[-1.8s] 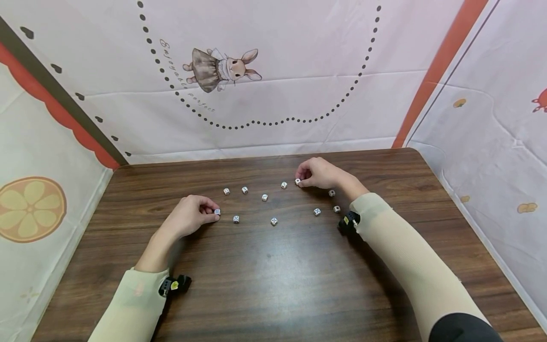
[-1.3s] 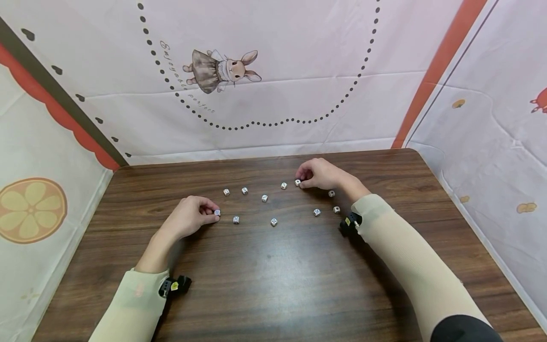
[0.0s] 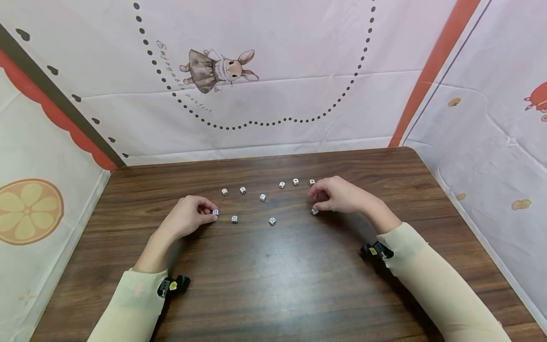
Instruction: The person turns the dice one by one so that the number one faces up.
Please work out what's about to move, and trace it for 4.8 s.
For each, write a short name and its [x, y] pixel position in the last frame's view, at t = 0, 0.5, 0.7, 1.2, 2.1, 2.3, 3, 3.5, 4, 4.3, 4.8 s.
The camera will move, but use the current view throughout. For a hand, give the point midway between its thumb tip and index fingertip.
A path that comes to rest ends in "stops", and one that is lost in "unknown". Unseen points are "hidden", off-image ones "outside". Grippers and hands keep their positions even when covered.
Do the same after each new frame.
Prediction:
small white die: [315, 211] [316, 210] [315, 211] [315, 209] [310, 208] [310, 208] [311, 208] [309, 208] [302, 205] stops

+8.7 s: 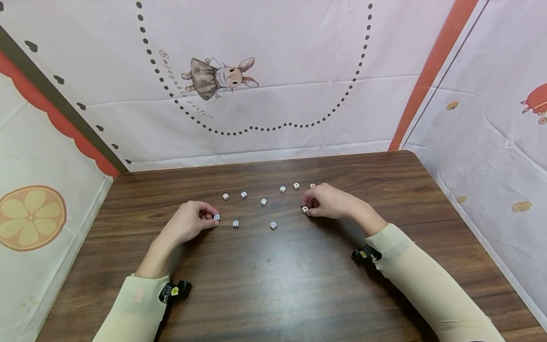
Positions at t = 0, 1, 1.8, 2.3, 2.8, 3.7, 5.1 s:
right hand: [303, 211] [292, 190] [279, 187] [278, 192] stops

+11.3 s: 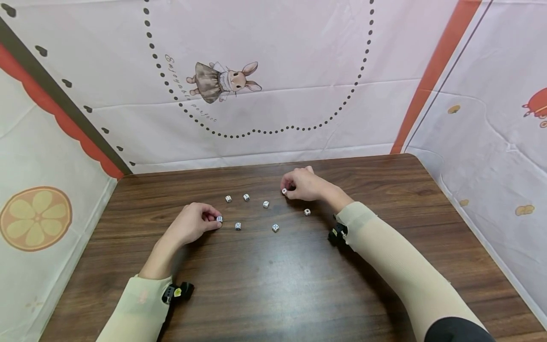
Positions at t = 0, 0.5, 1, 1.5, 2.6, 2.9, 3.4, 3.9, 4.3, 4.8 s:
right hand: [281, 193] [282, 193] [282, 193] [283, 196] [270, 232] [270, 231] [273, 228] stops

